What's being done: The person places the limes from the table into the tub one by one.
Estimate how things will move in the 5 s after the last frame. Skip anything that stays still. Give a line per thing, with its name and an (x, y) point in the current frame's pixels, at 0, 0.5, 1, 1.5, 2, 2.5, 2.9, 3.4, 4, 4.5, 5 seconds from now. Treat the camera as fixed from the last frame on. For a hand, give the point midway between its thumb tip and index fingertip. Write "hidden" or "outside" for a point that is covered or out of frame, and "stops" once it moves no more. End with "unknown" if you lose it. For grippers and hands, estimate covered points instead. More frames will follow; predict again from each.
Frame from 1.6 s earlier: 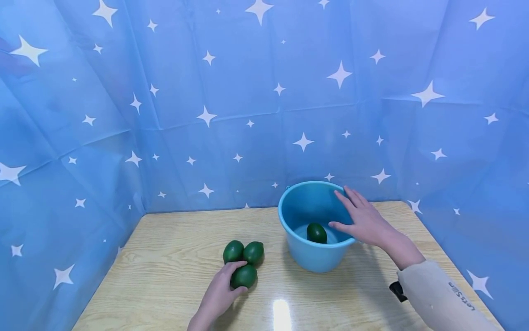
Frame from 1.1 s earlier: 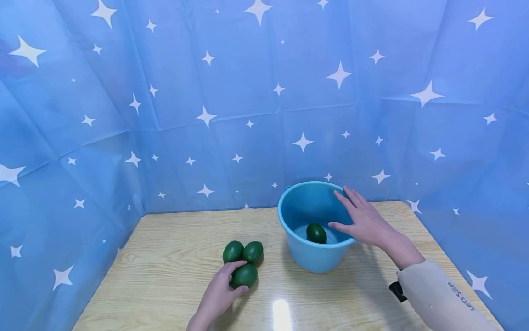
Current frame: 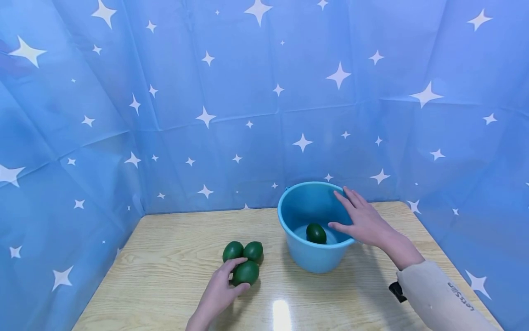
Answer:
green lime: (246, 272) (247, 269) (249, 263) (251, 255) (255, 248) (258, 246) (260, 247) (261, 243) (268, 229) (283, 215) (301, 217)
left hand: (256, 273) (257, 269) (258, 262) (261, 255) (264, 248) (267, 246) (269, 247) (270, 242) (278, 227) (293, 215) (310, 215)

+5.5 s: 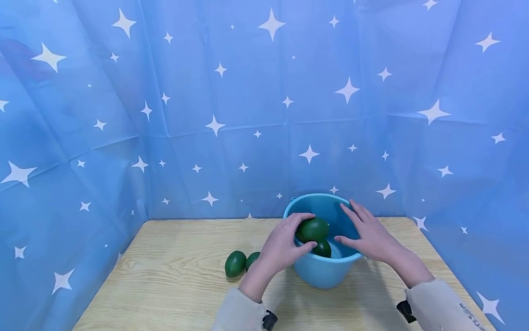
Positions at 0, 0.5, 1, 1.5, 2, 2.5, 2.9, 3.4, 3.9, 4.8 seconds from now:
green lime: (312, 231) (305, 240) stops
green lime: (253, 261) (253, 261) (253, 261) (259, 261) (265, 262) (264, 252) (264, 239) (265, 232) (262, 224) (294, 231)
left hand: (323, 230) (305, 224) (275, 256) (267, 263) (272, 267) (272, 258) (273, 244) (273, 233) (283, 223) (322, 223)

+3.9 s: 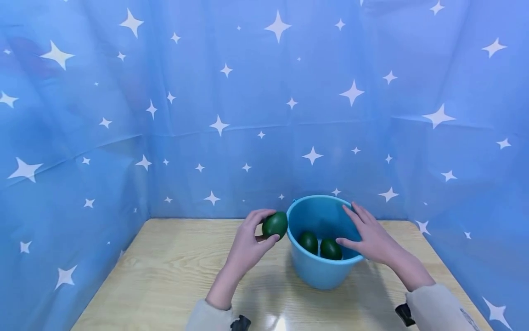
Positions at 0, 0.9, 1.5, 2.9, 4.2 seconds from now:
green lime: (274, 225) (308, 231) (316, 234) hidden hidden
left hand: (285, 224) (325, 224) (330, 229) (263, 233) (246, 258)

